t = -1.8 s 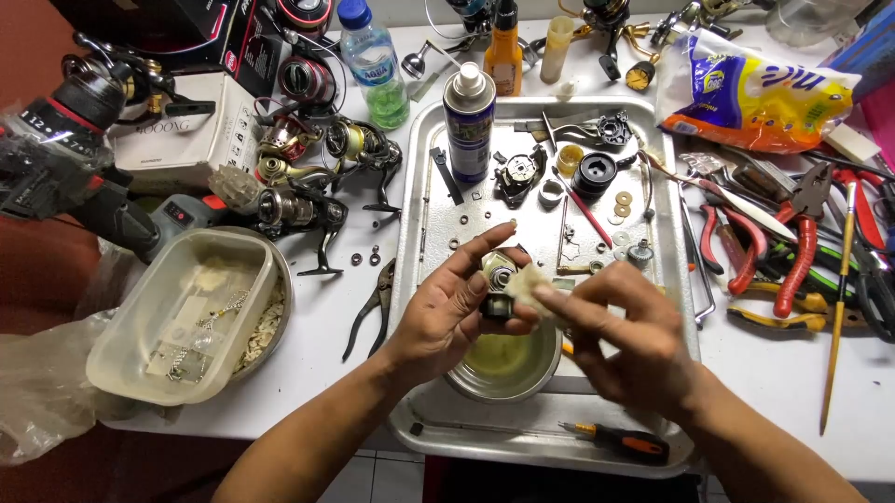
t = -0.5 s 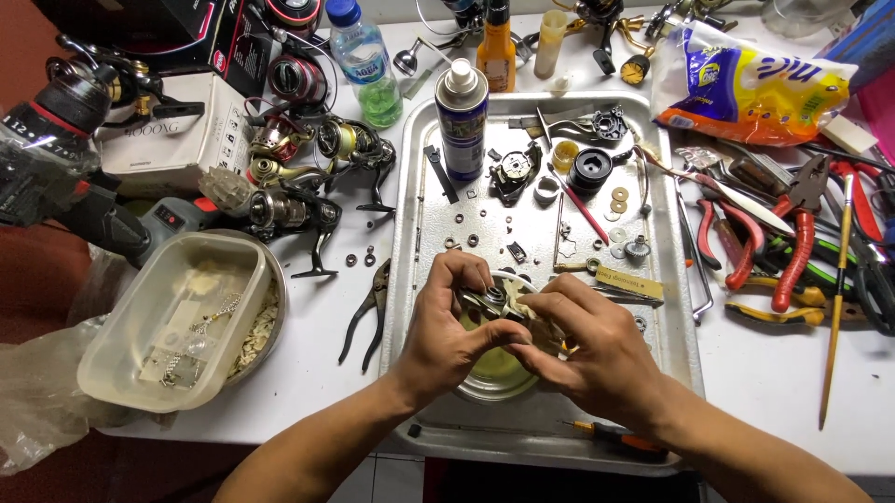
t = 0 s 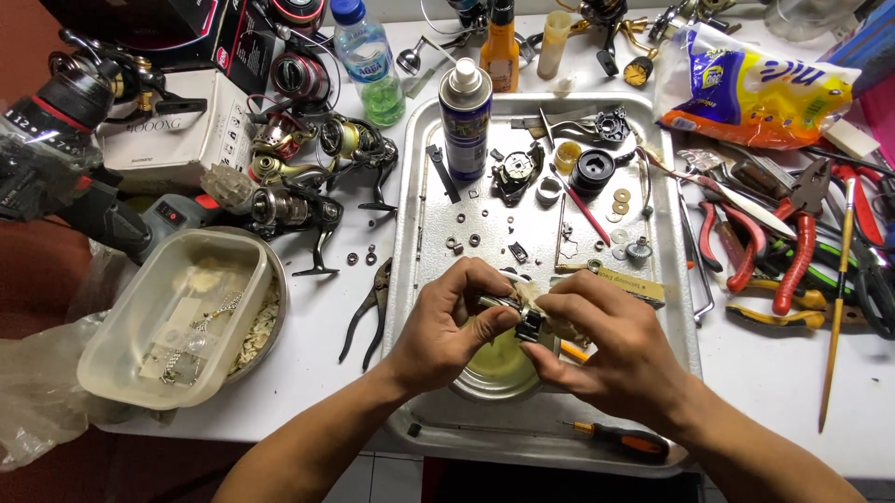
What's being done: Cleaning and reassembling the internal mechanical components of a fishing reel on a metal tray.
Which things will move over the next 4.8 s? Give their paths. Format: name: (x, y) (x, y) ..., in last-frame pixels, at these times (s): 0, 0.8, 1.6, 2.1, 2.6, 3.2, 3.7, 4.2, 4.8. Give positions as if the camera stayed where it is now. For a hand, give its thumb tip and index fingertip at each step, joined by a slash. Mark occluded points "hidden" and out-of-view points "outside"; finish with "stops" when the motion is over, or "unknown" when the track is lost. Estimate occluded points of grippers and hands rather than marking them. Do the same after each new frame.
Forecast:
black reel body housing: (515, 314) (521, 331) (534, 308) (531, 308) (527, 298) (507, 300) (516, 311) (524, 308) (526, 304)
crumpled stained tissue: (538, 305) (567, 336) (563, 302) (575, 296) (575, 300) (600, 284) (560, 288) (544, 300) (547, 298)
left hand: (512, 315)/(503, 297) (522, 363)/(518, 319) (532, 332)/(527, 269) (523, 338)/(514, 269) (525, 325)/(508, 261) (483, 321)/(507, 260) (488, 312)/(525, 272) (513, 335)/(541, 274) (512, 325)/(535, 270)
right hand: (521, 350)/(538, 307) (536, 371)/(533, 353) (546, 322)/(568, 324) (568, 330)/(579, 302) (572, 317)/(578, 311) (600, 314)/(595, 290) (590, 306)/(584, 295) (553, 326)/(541, 317) (547, 335)/(544, 302)

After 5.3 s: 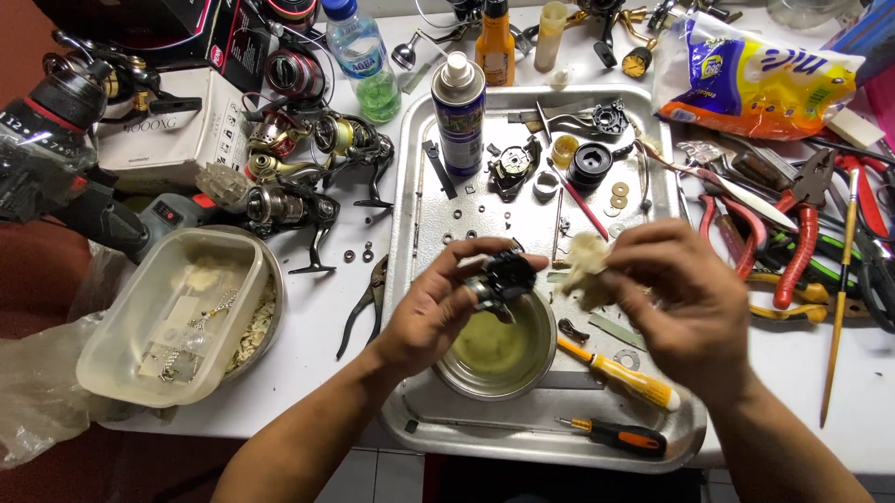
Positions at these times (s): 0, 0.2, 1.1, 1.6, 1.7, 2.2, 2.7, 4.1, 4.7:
black reel body housing: (505, 277) (471, 262) (494, 286) (512, 312) (509, 311) (514, 317) (511, 312) (508, 239) (504, 253)
crumpled stained tissue: (587, 268) (634, 259) (604, 299) (530, 299) (526, 295) (532, 296) (534, 319) (528, 250) (520, 256)
left hand: (475, 296)/(509, 246) (431, 254)/(477, 230) (466, 306)/(491, 257) (521, 354)/(517, 281) (520, 351)/(512, 274) (531, 352)/(528, 285) (523, 346)/(520, 278) (524, 278)/(520, 198) (518, 291)/(518, 217)
right hand: (604, 284)/(604, 266) (653, 248)/(658, 224) (600, 299)/(585, 250) (535, 323)/(529, 305) (534, 326)/(524, 299) (532, 312)/(521, 304) (553, 315)/(529, 306) (545, 256)/(522, 231) (520, 264)/(517, 256)

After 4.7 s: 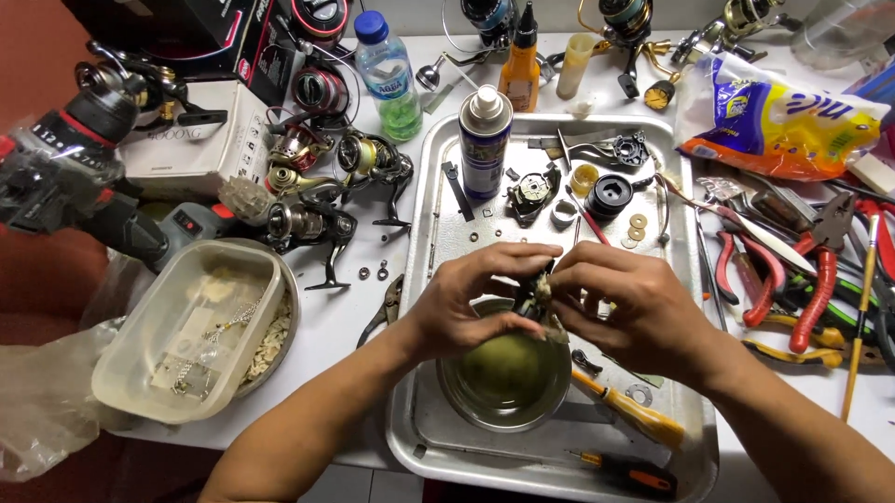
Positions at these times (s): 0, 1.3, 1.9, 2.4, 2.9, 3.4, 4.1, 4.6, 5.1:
black reel body housing: (531, 293) (499, 219) (498, 228) (517, 267) (541, 132) (528, 140) stops
crumpled stained tissue: (545, 296) (630, 237) hidden hidden hidden hidden hidden hidden hidden
left hand: (543, 331)/(548, 260) (472, 224)/(489, 201) (496, 253)/(501, 210) (516, 292)/(520, 219) (452, 226)/(446, 201) (450, 219)/(453, 210) (455, 226)/(458, 218) (457, 232)/(459, 227) (463, 241)/(464, 243)
right hand: (545, 303)/(543, 296) (655, 223)/(623, 217) (610, 247)/(598, 242) (549, 270)/(535, 250) (557, 123)/(556, 120) (525, 130)/(528, 130) (669, 147)/(663, 143) (657, 183)/(653, 177) (672, 235)/(661, 214)

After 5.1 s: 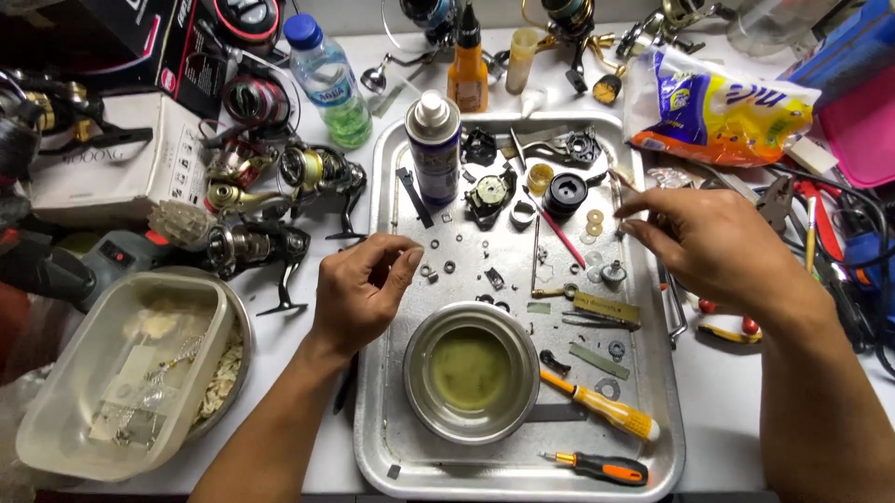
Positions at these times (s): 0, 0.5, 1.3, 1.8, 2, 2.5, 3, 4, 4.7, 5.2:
crumpled stained tissue: hidden hidden hidden hidden hidden hidden (628, 285) (555, 296) hidden hidden
round grey metal gear: (613, 274) (611, 273) (529, 251) (513, 251) stops
small silver slider block: (571, 291) (571, 291) (571, 291) (571, 291) (571, 291) (571, 291) (574, 292) (504, 316) (484, 308) (484, 317)
left hand: (417, 256)/(419, 257) (422, 258)/(421, 257) (415, 243)/(417, 253) (420, 254)/(419, 250) (424, 255)/(423, 253) (425, 256)/(424, 253) (424, 258)/(423, 257) (494, 335)/(492, 295) (484, 326)/(478, 311) (476, 333)/(483, 308)
right hand: (626, 233)/(615, 211) (622, 270)/(617, 256) (539, 238)/(530, 237) (576, 260)/(590, 254) (599, 303)/(606, 292) (574, 300)/(583, 276) (588, 299)/(575, 288) (517, 310)/(509, 328) (501, 317)/(490, 301) (494, 330)/(481, 301)

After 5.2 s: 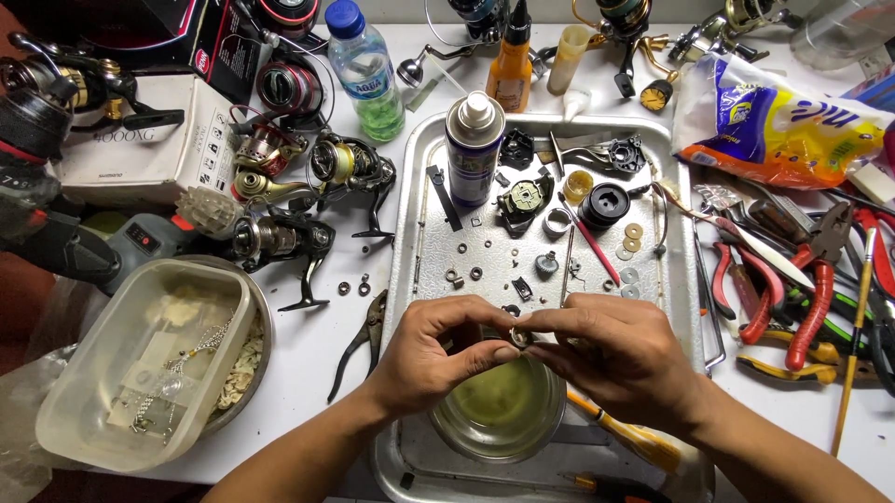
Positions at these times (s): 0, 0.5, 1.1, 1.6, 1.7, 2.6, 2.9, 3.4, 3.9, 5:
crumpled stained tissue: hidden hidden hidden (641, 287) hidden hidden hidden (754, 305) (729, 347) (729, 347)
small silver slider block: (519, 337) (516, 333) (514, 334) (510, 338) (515, 354) (493, 370) (494, 366) (496, 366) (496, 366) (494, 373)
small metal ring: hidden hidden (534, 330) (595, 278) (623, 279) (624, 309) stops
white and red toothbrush: (733, 231) (733, 231) (733, 231) (733, 231) (733, 231) (733, 231) (733, 231) (733, 231) (739, 236) (565, 361)
left hand: (511, 355)/(519, 328) (512, 350)/(515, 320) (510, 349)/(512, 325) (503, 352)/(507, 331) (512, 369)/(510, 345) (492, 383)/(493, 356) (494, 360)/(484, 343) (499, 361)/(483, 345) (498, 359)/(477, 347) (483, 420)/(498, 377)
right hand: (531, 354)/(520, 323) (530, 345)/(521, 317) (545, 348)/(535, 314) (596, 296)/(607, 272) (622, 295)/(634, 273) (639, 322)/(650, 286) (671, 289)/(677, 280) (716, 303)/(737, 304) (750, 256)/(774, 253) (606, 405)/(575, 365)

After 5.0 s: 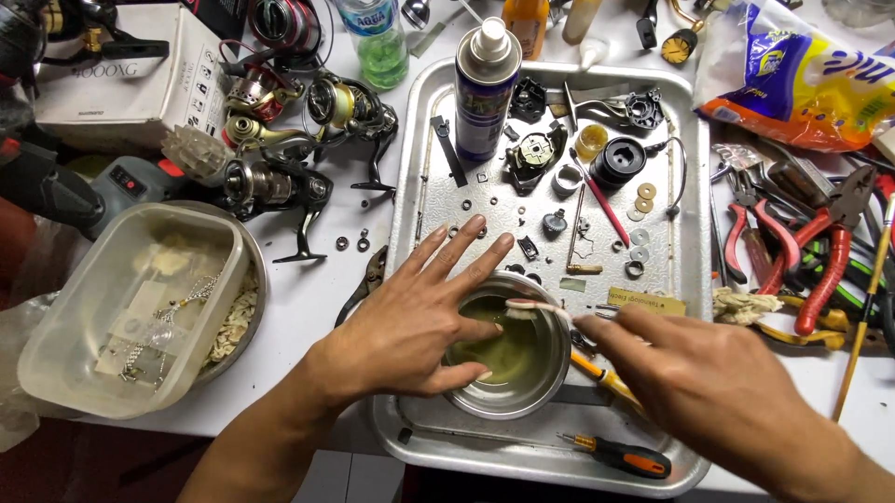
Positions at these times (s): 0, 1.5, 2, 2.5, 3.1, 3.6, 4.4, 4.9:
white and red toothbrush: (573, 317) (566, 323) (552, 330) (558, 326) (552, 329) (560, 327) (555, 332) (551, 330)
left hand: (487, 375)/(502, 334) (487, 380)/(485, 338) (492, 385)/(496, 328) (508, 398)/(492, 329) (516, 390)/(490, 327) (515, 393)/(485, 334) (509, 400)/(495, 335) (510, 400)/(498, 329)
right hand: (614, 362)/(584, 322) (611, 367)/(561, 320) (608, 375)/(553, 328) (606, 373)/(559, 323) (597, 388)/(551, 329) (609, 382)/(561, 328) (604, 391)/(557, 333) (601, 379)/(552, 329)

